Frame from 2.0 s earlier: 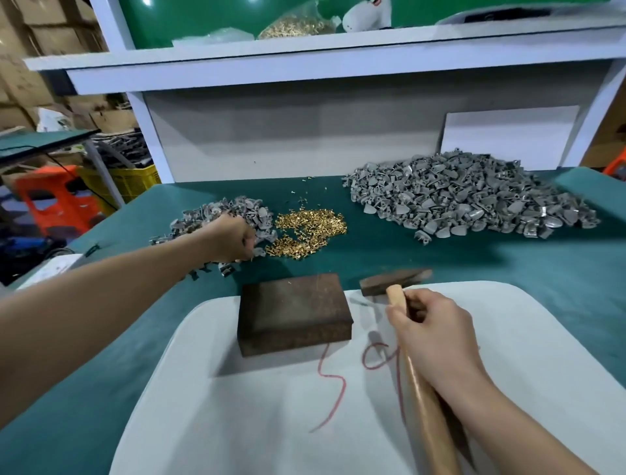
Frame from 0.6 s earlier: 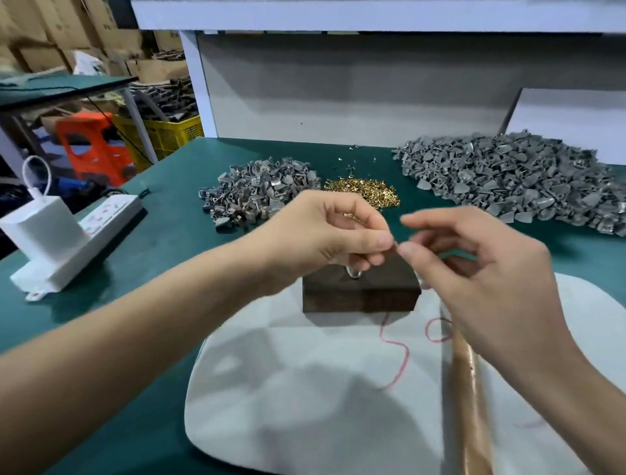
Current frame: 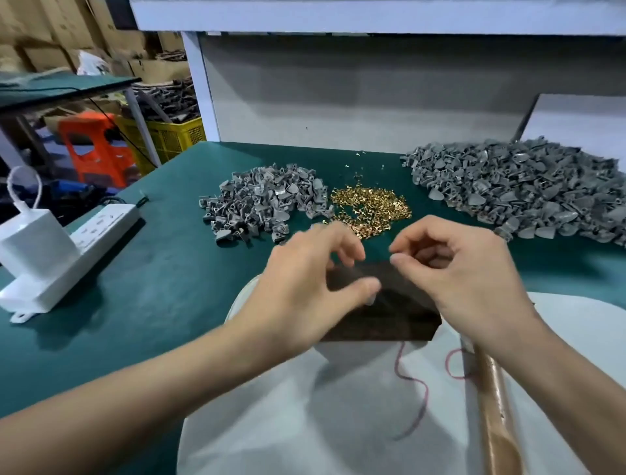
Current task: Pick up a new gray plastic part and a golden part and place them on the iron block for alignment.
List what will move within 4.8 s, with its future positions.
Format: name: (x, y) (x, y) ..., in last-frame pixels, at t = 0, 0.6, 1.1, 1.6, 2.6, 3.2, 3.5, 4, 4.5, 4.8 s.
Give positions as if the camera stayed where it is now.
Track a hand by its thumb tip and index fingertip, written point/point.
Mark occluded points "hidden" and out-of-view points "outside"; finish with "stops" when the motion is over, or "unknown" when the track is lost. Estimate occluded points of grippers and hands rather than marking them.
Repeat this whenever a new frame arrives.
gray plastic part: (371, 299) (365, 293) (360, 298) (363, 282) (365, 284) stops
gray plastic part: (368, 299) (365, 293) (361, 298) (364, 282) stops
left hand: (376, 280)/(366, 265) (364, 287)/(372, 273) (365, 282)/(370, 279) (372, 292)/(374, 265) (372, 295)/(375, 268) (372, 293)/(375, 268) (371, 291)/(376, 264) (373, 292)/(382, 265) stops
right hand: (387, 260)/(388, 256) (367, 291)/(365, 288) (365, 298)/(364, 296) (367, 285)/(370, 287) (367, 288)/(371, 292) (366, 291)/(367, 291) (370, 297)/(368, 292) (371, 293)/(372, 297) stops

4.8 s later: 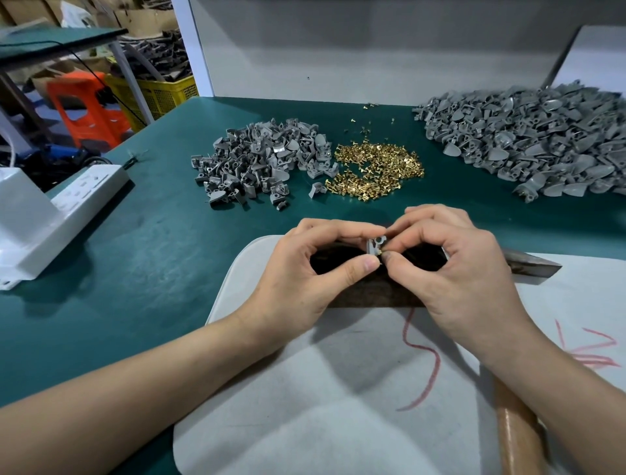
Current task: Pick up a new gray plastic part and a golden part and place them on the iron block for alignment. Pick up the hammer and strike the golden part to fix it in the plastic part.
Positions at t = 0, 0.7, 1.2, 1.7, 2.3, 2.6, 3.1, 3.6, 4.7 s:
wooden-handled hammer: (510, 397) (510, 397) (510, 397) (510, 397) (510, 397) (510, 397) outside hidden hidden
gray plastic part: (375, 246) (374, 246) (373, 247) (374, 247) (371, 246) (369, 243) (362, 251) (355, 249) (361, 246)
gray plastic part: (375, 246) (374, 246) (373, 247) (374, 247) (371, 246) (369, 243) (362, 251) (355, 249) (361, 246)
small golden rivet: (379, 253) (378, 253) (378, 253) (378, 254) (377, 253) (378, 248) (367, 249) (358, 247) (364, 244)
left hand: (381, 256)/(392, 223) (382, 260)/(389, 227) (382, 261)/(387, 230) (382, 261)/(386, 229) (380, 262)/(382, 232) (375, 258)/(375, 230) (367, 255)/(353, 246) (349, 250)/(351, 223) (349, 249)/(346, 250)
right hand: (378, 256)/(383, 259) (378, 256)/(378, 260) (385, 252)/(384, 256) (385, 251)/(388, 257) (379, 253)/(378, 259) (443, 213)/(464, 226) (496, 279)/(507, 286) (404, 225)/(432, 265) (405, 184)/(442, 231)

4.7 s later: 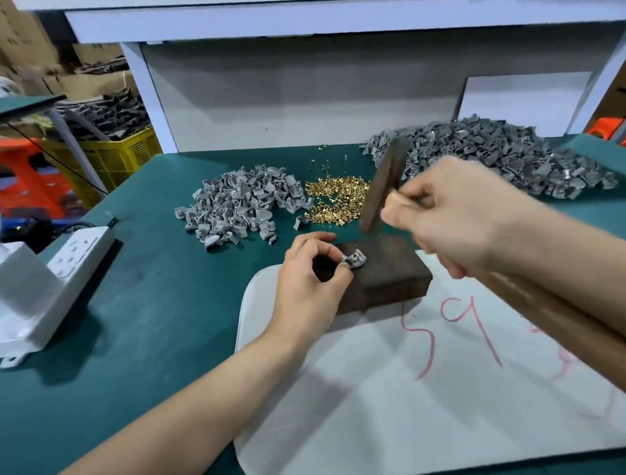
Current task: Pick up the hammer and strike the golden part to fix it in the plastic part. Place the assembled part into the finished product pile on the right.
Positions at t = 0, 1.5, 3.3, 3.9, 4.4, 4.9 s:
wooden-handled hammer: (533, 304) (513, 298) (508, 291) (500, 303) (473, 319) (515, 321)
left hand: (344, 264)/(344, 264) (346, 265)/(348, 272) (270, 202)/(269, 211) (257, 214)/(256, 218) (261, 218)/(258, 215) (273, 203)/(280, 195)
right hand: (384, 206)/(417, 234) (444, 219)/(417, 228) (434, 221)/(411, 234) (423, 233)/(425, 259) (419, 248)/(421, 255) (436, 242)/(461, 260)

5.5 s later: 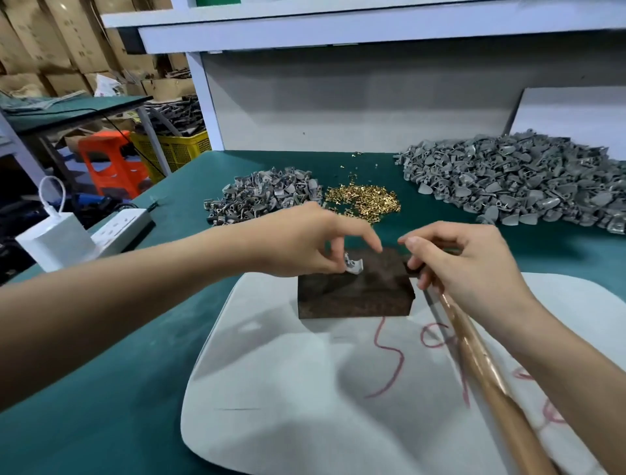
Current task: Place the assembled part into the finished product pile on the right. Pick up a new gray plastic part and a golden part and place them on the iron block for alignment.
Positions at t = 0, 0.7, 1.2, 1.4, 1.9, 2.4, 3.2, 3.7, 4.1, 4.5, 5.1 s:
gray plastic part: (353, 264) (343, 264) (334, 264) (334, 264) (329, 263) (328, 266) (320, 274) (319, 274) (318, 269) stops
left hand: (346, 267)/(379, 249) (370, 260)/(398, 216) (353, 304)/(374, 243) (320, 276)/(334, 236) (320, 278)/(335, 264) (325, 279)/(335, 275) (328, 283)/(325, 260) (329, 277)/(335, 269) (328, 277)/(329, 269) (327, 276)/(325, 260) (330, 280)/(330, 261)
right hand: (409, 238)/(397, 246) (387, 262)/(384, 253) (378, 280)/(378, 277) (382, 270)/(386, 265) (361, 255)/(362, 252) (358, 247)/(357, 248) (337, 276)/(337, 275) stops

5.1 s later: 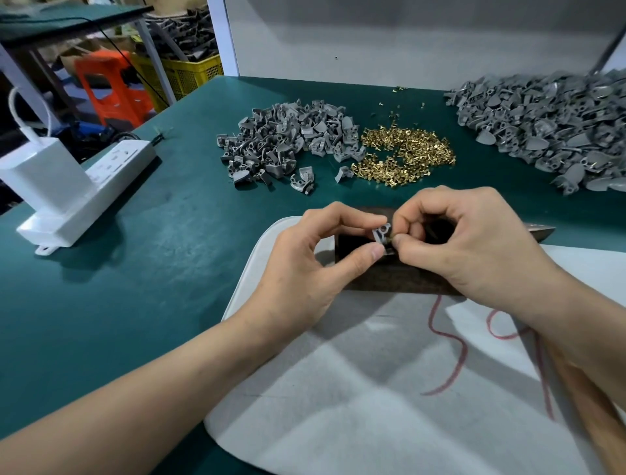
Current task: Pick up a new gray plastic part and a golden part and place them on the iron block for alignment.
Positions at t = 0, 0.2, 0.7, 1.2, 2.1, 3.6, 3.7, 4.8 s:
right hand: (393, 245)/(394, 247) (394, 247)/(394, 249) (393, 248)/(395, 249) (392, 249)/(395, 249) (391, 248)/(395, 249) (392, 243)/(391, 248) (393, 243)/(395, 248) (401, 237)/(409, 246)

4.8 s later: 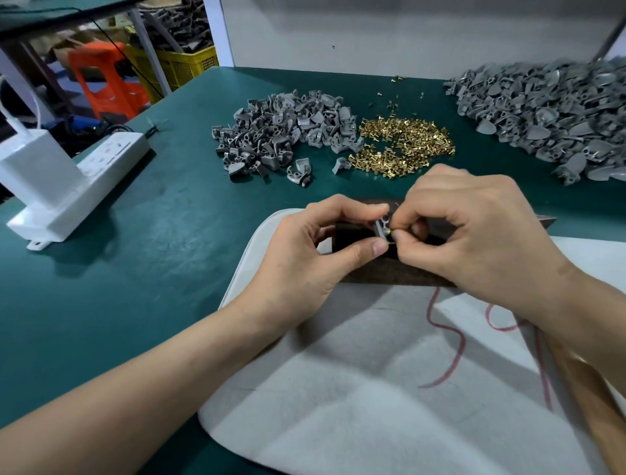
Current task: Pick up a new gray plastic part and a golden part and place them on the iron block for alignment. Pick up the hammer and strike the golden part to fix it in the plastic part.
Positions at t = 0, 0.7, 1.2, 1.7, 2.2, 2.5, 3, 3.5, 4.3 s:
wooden-handled hammer: (571, 364) (571, 364) (571, 364) (571, 364) (571, 364) (571, 364) (571, 364) (586, 385) outside
gray plastic part: (382, 229) (382, 229) (382, 228) (381, 229) (380, 229) (380, 230) (375, 229) (374, 231) (372, 237)
small golden rivet: (388, 231) (388, 231) (388, 231) (387, 232) (386, 232) (385, 233) (383, 232) (378, 227) (371, 234)
left hand: (384, 245)/(387, 213) (386, 245)/(387, 215) (384, 245)/(385, 214) (384, 245)/(386, 215) (382, 247)/(384, 217) (384, 250)/(384, 219) (385, 246)/(379, 217) (374, 235)/(376, 219) (359, 236)/(357, 236)
right hand: (398, 228)/(407, 238) (399, 226)/(410, 239) (398, 226)/(403, 238) (397, 226)/(403, 240) (395, 227)/(402, 240) (394, 228)/(401, 241) (392, 227)/(390, 232) (498, 280)/(533, 280) (422, 224)/(446, 239)

